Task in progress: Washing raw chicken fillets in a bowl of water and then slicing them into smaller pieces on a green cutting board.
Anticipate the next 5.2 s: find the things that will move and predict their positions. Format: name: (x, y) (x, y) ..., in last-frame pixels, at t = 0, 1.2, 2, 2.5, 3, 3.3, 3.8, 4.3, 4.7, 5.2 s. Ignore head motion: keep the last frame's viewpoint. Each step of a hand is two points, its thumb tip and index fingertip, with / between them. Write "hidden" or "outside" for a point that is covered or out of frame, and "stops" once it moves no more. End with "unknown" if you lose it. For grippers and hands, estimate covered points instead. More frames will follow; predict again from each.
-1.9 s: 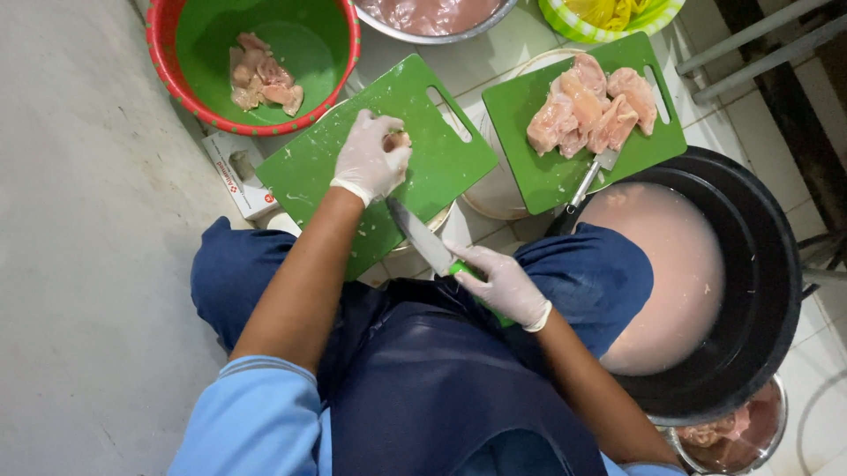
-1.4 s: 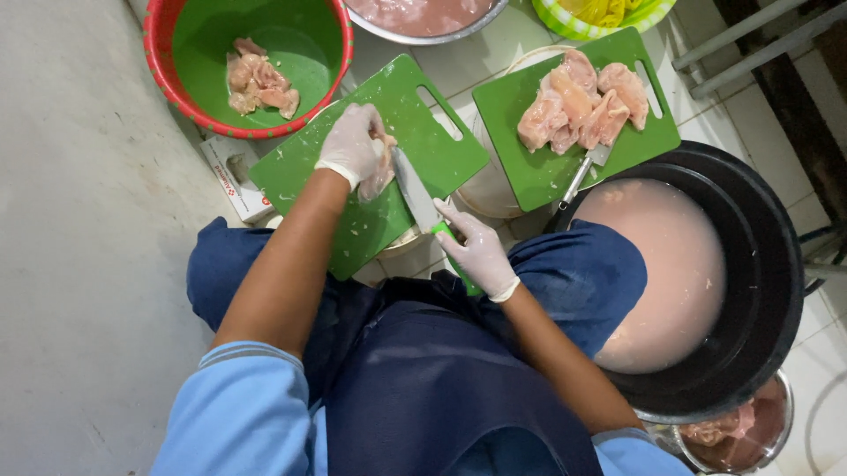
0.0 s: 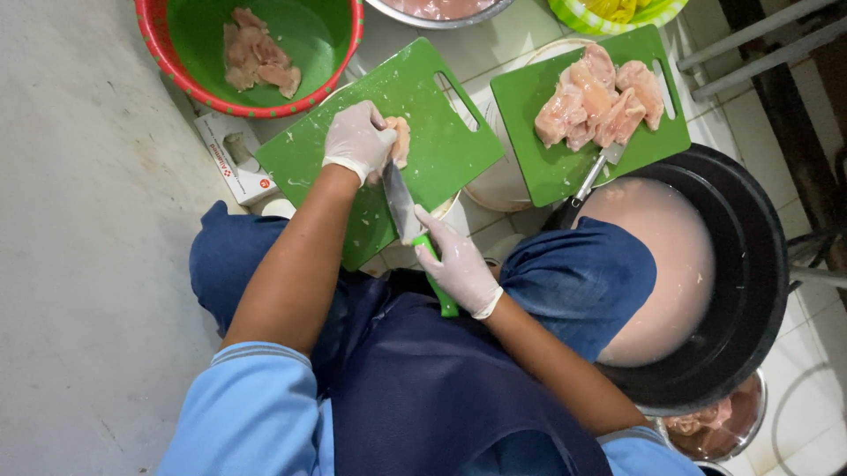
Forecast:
green-handled knife: (414, 234) (486, 196) (439, 190) (429, 185) (423, 178) (421, 176) (438, 189) (483, 205) (490, 203) (463, 182)
small raw chicken piece: (396, 143) (402, 141) (396, 139) (396, 139) (391, 139) (391, 136) (394, 137) (409, 125) (421, 121) (400, 123)
left hand: (394, 135)/(381, 132) (385, 131)/(381, 117) (374, 132)/(371, 119) (374, 130)/(368, 122) (373, 128)/(364, 126) (371, 129)/(367, 129) (376, 126)/(372, 118) (406, 122)/(400, 112) (412, 114)/(431, 125) (394, 135)/(405, 120)
right hand: (416, 248)/(412, 207) (499, 216)/(494, 177) (455, 211)/(438, 180) (442, 204)/(426, 167) (437, 197)/(426, 159) (434, 192)/(420, 159) (448, 205)/(436, 173) (500, 232)/(486, 197) (504, 232)/(492, 196) (485, 208)/(466, 179)

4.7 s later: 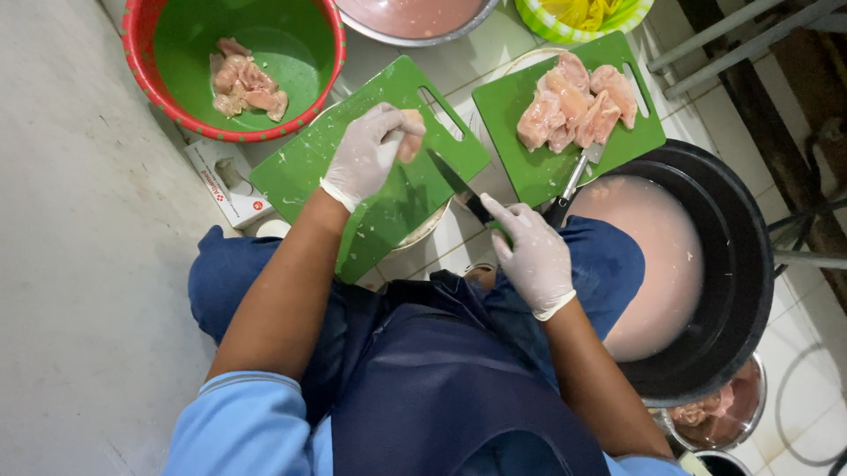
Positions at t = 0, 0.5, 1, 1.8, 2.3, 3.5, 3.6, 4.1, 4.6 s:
green-handled knife: (480, 209) (454, 190) (459, 200) (426, 180) (438, 196) (428, 181) (429, 181) (460, 192) (433, 180)
small raw chicken piece: (409, 135) (389, 138) (387, 142) (386, 141) (390, 145) (388, 141) stops
left hand: (401, 128)/(419, 138) (383, 150)/(393, 135) (384, 154)/(381, 134) (380, 156)/(380, 132) (378, 153)/(378, 131) stops
right hand: (496, 235)/(482, 202) (476, 214)/(456, 187) (490, 222)/(460, 198) (450, 203)/(425, 179) (465, 217)/(438, 190) (452, 207)/(426, 180) (455, 207)/(428, 179) (483, 219)/(462, 195) (459, 207)/(433, 182)

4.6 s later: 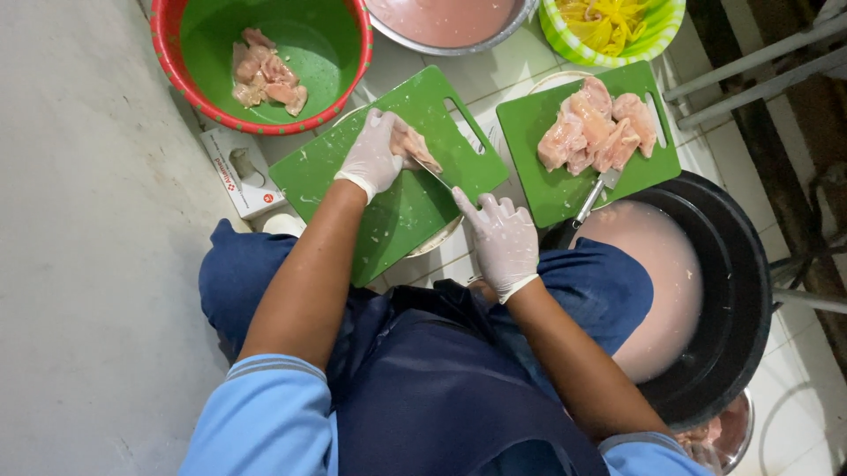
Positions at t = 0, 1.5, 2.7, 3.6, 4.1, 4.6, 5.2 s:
green-handled knife: (454, 192) (547, 234) (673, 170) (664, 173) (658, 177) (607, 175) (444, 155)
small raw chicken piece: (410, 145) (282, 63) hidden hidden hidden hidden hidden
large raw chicken fillet: (561, 140) (561, 140) (559, 131) (544, 132) (560, 139) (414, 148) (386, 176)
left hand: (395, 158)/(399, 134) (254, 31)/(253, 14) (579, 120)/(575, 103) (546, 133)/(541, 113) (565, 128)/(565, 122) (413, 142)/(407, 131) (373, 160)/(366, 150)
right hand: (478, 220)/(455, 194) (550, 250)/(552, 214) (660, 180)/(669, 162) (651, 184)/(664, 161) (648, 185)/(660, 164) (602, 185)/(613, 154) (448, 164)/(450, 133)

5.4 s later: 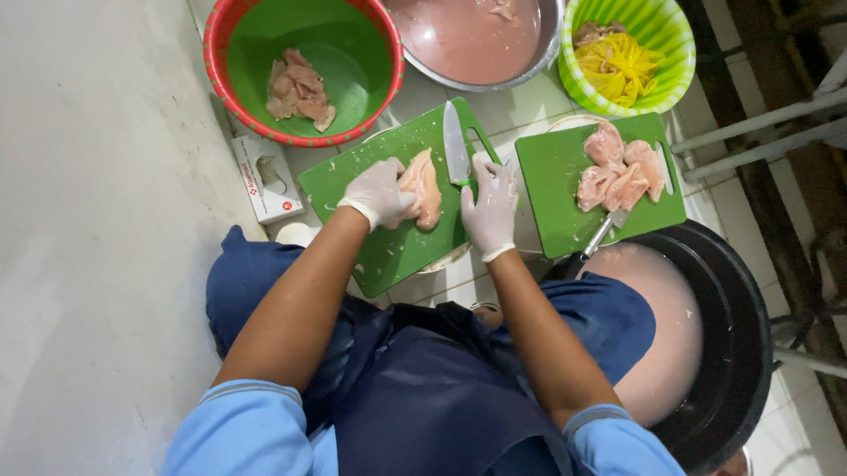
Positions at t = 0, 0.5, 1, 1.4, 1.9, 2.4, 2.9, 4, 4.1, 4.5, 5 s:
left hand: (411, 202)/(404, 187) (412, 202)/(401, 187) (424, 187)/(424, 178) (434, 178)/(430, 181) (426, 163)/(428, 164) (433, 192)/(419, 184) (415, 186)/(413, 176) (429, 166)/(417, 178) (428, 166)/(419, 179) (431, 174)/(426, 179) (432, 173)/(426, 179)
right hand: (467, 190)/(474, 163) (416, 184)/(422, 174) (435, 180)/(436, 168) (434, 177)/(436, 169) (438, 177)/(436, 179) (425, 189)/(439, 183) (425, 188)/(431, 177) (423, 180)/(433, 182) (424, 186)/(437, 175) (448, 156)/(444, 165) (439, 166)/(441, 171)

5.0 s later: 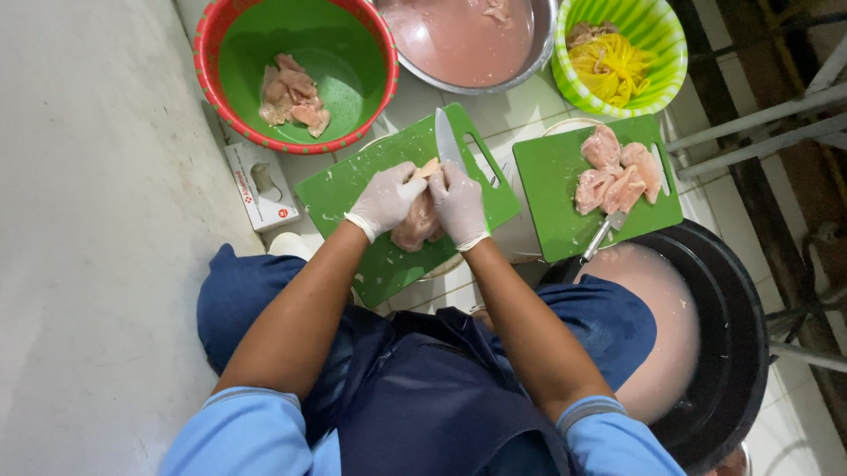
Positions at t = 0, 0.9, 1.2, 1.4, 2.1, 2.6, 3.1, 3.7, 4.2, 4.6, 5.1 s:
green-handled knife: (454, 168) (454, 168) (454, 168) (454, 168) (454, 168) (454, 168) (454, 168) (454, 168) (464, 184) (467, 194) (451, 209)
large raw chicken fillet: (421, 208) (425, 196) (418, 190) (420, 190) (421, 196) (407, 184) (404, 199) (406, 169) (411, 172) (407, 172) (402, 172)
left hand: (425, 184)/(419, 190) (425, 201)/(420, 192) (422, 194)/(414, 181) (424, 204)/(417, 176) (405, 193)/(403, 183) (399, 176)/(391, 165) (412, 198)/(406, 190) (388, 171)/(375, 168) (409, 174)/(384, 152) (399, 170)/(378, 156) (386, 167)/(367, 155)
right hand: (432, 177)/(434, 180) (432, 190)/(438, 181) (413, 207)/(431, 173) (421, 206)/(432, 176) (434, 198)/(420, 165) (431, 184)/(431, 174) (419, 194)/(417, 185) (410, 215)/(391, 199) (467, 227)/(479, 190) (462, 235)/(475, 191) (457, 236)/(461, 195)

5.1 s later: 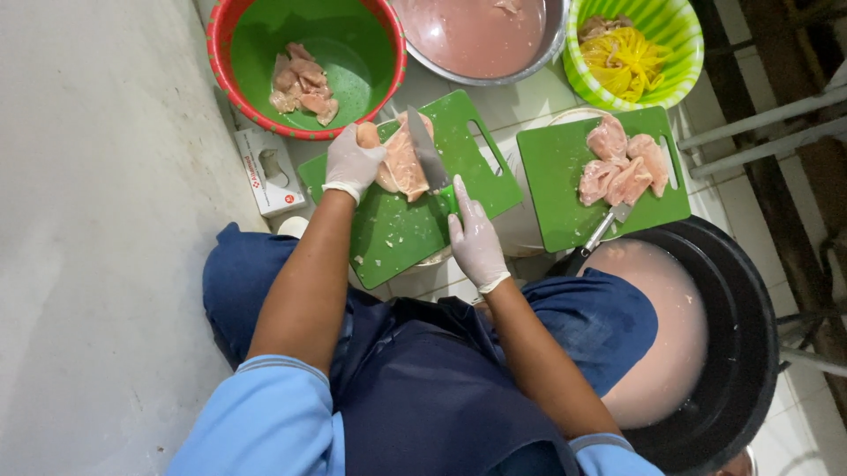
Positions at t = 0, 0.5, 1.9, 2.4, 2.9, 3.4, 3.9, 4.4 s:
green-handled knife: (441, 185) (437, 181) (419, 185) (404, 176) (387, 154) (414, 203) (420, 193) (395, 179)
right hand: (452, 218)/(457, 177) (452, 219)/(457, 178) (437, 231)/(432, 189) (428, 227)/(422, 183) (408, 198)/(405, 156) (450, 247)/(440, 202) (448, 236)/(444, 194) (419, 225)/(412, 182)

